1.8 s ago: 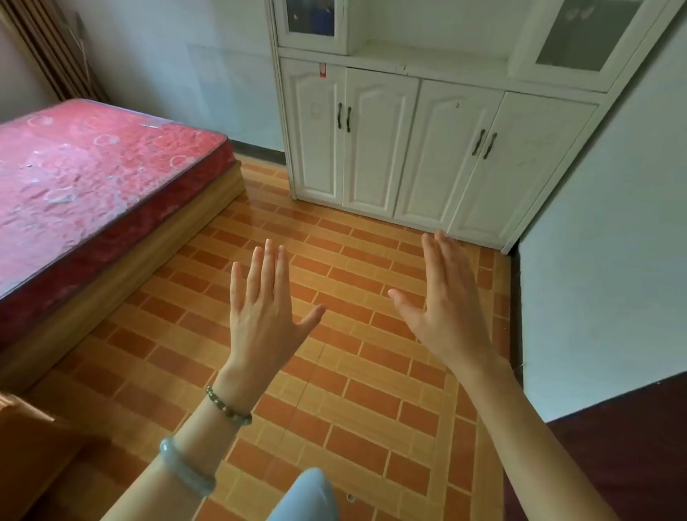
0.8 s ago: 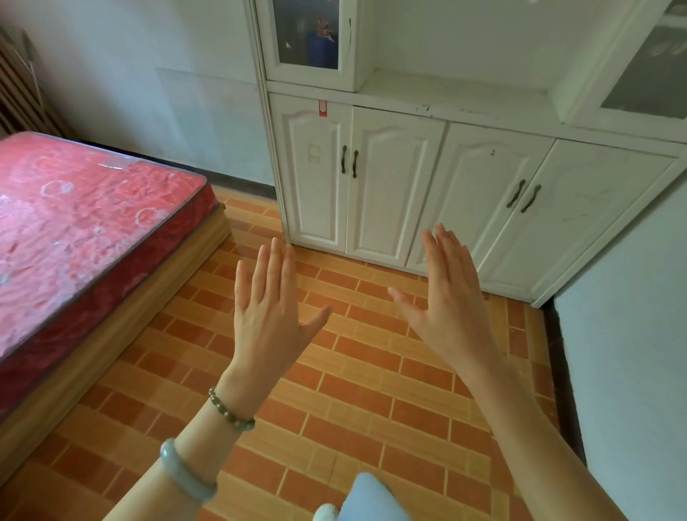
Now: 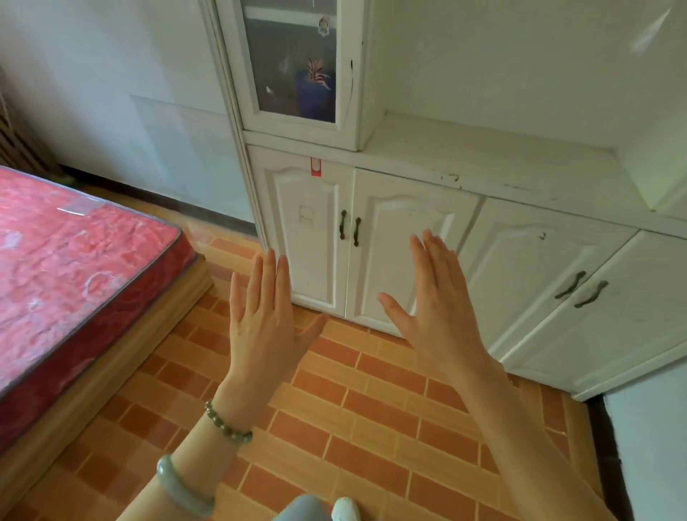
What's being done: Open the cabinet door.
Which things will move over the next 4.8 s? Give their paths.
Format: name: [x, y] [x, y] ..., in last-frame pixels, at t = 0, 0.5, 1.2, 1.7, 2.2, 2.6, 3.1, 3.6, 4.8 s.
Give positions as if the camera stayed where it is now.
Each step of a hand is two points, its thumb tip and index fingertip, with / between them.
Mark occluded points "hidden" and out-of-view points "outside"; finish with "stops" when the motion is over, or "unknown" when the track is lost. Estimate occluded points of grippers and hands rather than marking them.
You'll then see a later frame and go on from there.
white-framed glass cabinet door: [293, 64] [293, 64] [293, 64] [293, 64] [293, 64] [293, 64] outside outside outside
left hand: [324, 311]/[277, 262] [327, 208]/[295, 174] [330, 133]/[306, 104] [354, 13]/outside outside outside outside outside outside
right hand: [380, 291]/[414, 233] [364, 193]/[389, 159] [354, 132]/[377, 104] [373, 17]/outside outside outside outside outside outside

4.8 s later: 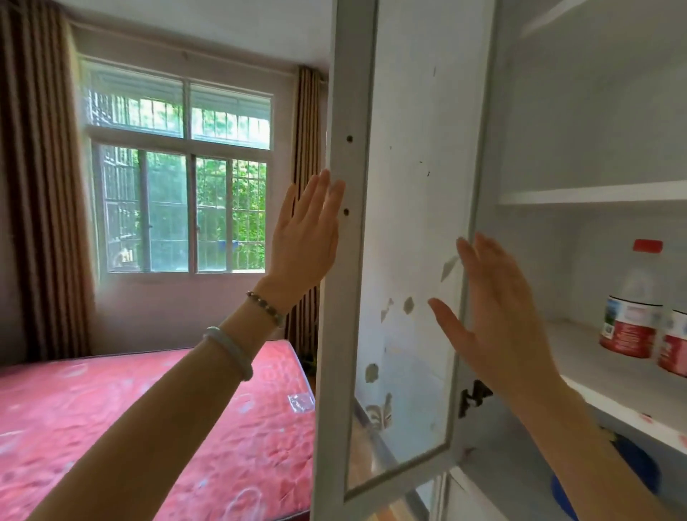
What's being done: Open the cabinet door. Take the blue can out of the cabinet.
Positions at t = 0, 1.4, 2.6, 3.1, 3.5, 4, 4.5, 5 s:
white-framed glass cabinet door: [413, 220] [402, 396] stops
blue can with yellow lid knob: [617, 473] [617, 473] [617, 473] [617, 473] [617, 473] [597, 463] [591, 459] [545, 491]
left hand: [334, 216]/[335, 180] [565, 334]/[535, 284] [590, 339]/[566, 305] [547, 425]/[527, 389] [564, 477]/[544, 438] [587, 499]/[570, 446] [583, 500]/[560, 445] outside/[509, 467]
right hand: [435, 294]/[463, 239] [650, 363]/outside [616, 374]/[667, 335] [564, 461]/[600, 433] outside/[630, 494] [573, 499]/[634, 484] [570, 503]/[627, 488] outside

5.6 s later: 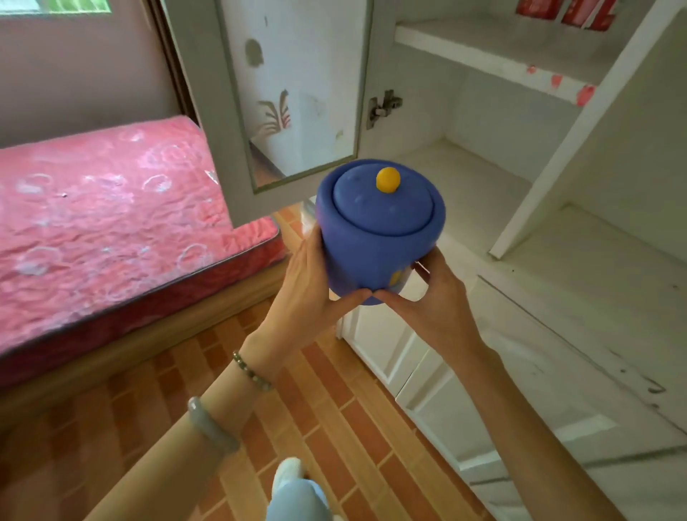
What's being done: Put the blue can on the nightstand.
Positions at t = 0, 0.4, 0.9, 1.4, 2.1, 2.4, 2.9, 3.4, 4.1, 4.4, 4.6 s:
blue can with yellow lid knob: [378, 229] [251, 252] outside outside hidden hidden hidden hidden outside outside outside
left hand: [378, 284]/[333, 221] [264, 318]/[206, 249] outside outside unknown
right hand: [372, 293]/[404, 244] [265, 325]/[294, 255] outside outside unknown

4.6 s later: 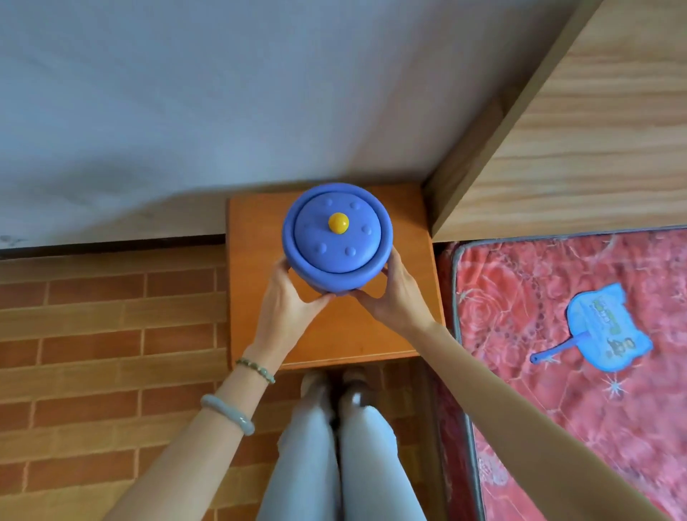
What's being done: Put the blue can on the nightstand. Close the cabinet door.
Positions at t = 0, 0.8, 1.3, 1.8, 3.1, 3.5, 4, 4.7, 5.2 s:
blue can with yellow lid knob: [338, 238] [331, 258] [330, 259] [330, 259] [330, 259] hidden hidden hidden hidden
left hand: [342, 296]/[298, 258] [331, 299]/[298, 270] [309, 318]/[271, 273] [265, 301]/[153, 165] unknown
right hand: [347, 288]/[374, 236] [341, 295]/[358, 256] [365, 318]/[372, 269] [408, 277]/[440, 117] unknown

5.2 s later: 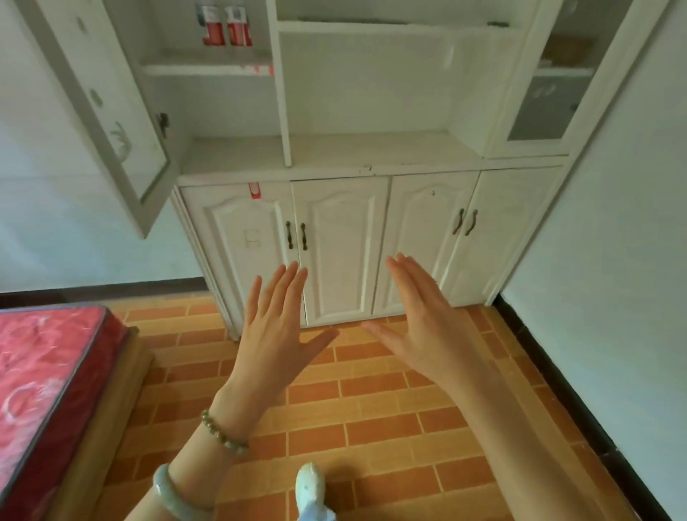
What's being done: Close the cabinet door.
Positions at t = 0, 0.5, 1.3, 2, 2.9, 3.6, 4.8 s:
white-framed glass cabinet door: [102, 102] [102, 102] [102, 102] [102, 102] [159, 47] [214, 38] [209, 43]
left hand: [338, 327]/[302, 274] [270, 210]/[240, 181] [196, 152]/[156, 134] [122, 167]/[69, 150] [203, 166]/[172, 134] [282, 137]/[268, 111] [292, 138]/[276, 101]
right hand: [361, 322]/[388, 254] [280, 204]/[294, 157] [221, 139]/[218, 109] [163, 144]/[147, 109] [208, 136]/[207, 109] [289, 128]/[296, 98] [298, 119]/[306, 94]

